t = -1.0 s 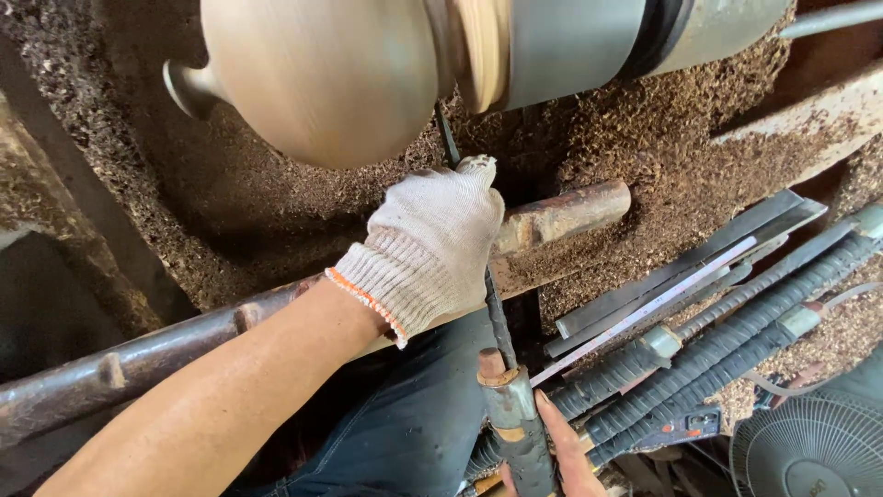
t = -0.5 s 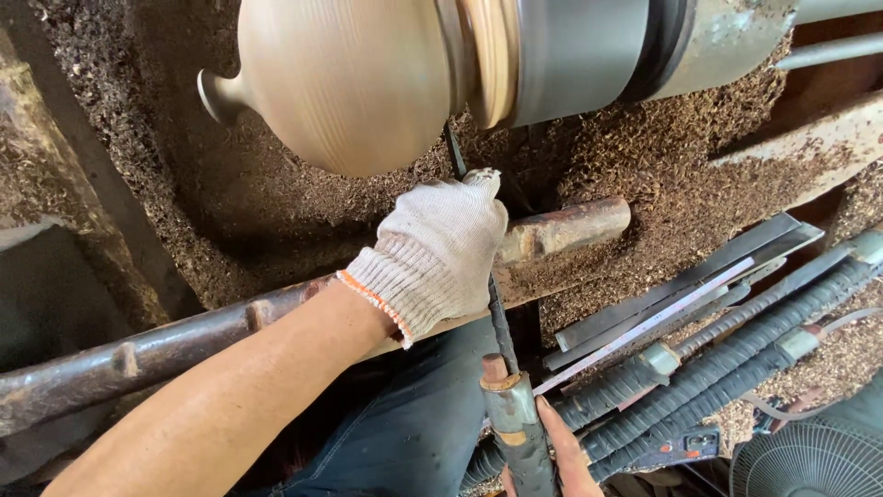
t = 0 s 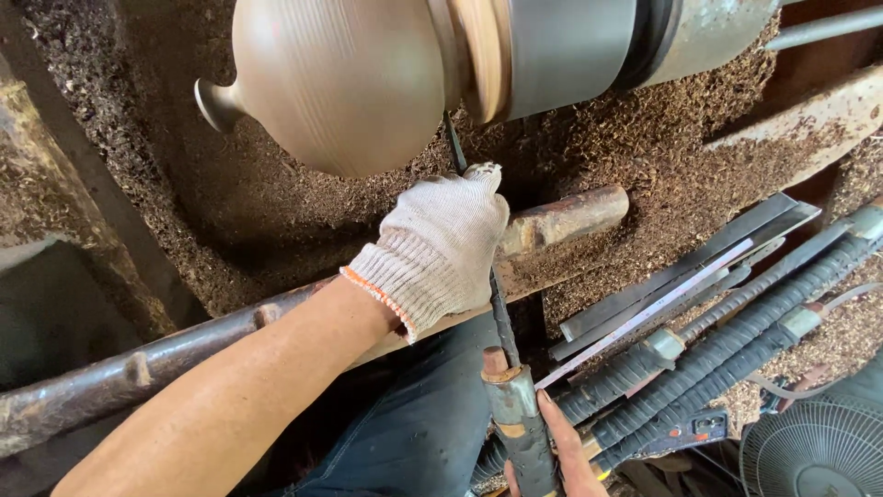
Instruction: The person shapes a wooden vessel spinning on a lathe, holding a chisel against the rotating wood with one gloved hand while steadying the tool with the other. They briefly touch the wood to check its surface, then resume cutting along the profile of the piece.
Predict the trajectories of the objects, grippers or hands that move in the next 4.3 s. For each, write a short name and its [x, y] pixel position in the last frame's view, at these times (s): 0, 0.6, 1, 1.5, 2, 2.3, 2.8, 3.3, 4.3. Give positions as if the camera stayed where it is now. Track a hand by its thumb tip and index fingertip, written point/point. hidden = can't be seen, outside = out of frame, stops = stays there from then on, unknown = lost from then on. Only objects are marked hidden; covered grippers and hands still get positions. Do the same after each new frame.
long turning chisel with black-wrapped handle: [509, 353] [504, 356] [508, 354] [538, 357] [564, 366] [562, 361] [562, 359] [560, 356] [558, 372]
left hand: [471, 267]/[474, 238] [471, 269]/[474, 238] [472, 263]/[484, 232] [481, 245]/[528, 198] [504, 240]/[522, 192] [498, 263]/[500, 234] [502, 265]/[501, 234] [498, 261]/[500, 234] [508, 262]/[515, 208]
right hand: [511, 455]/[553, 397] [500, 476]/[538, 394] [507, 485]/[543, 395] [615, 459]/[601, 414] [633, 448]/[596, 437] [653, 431]/[613, 424] [646, 426]/[613, 426] [642, 427]/[610, 416] [612, 447]/[583, 456]

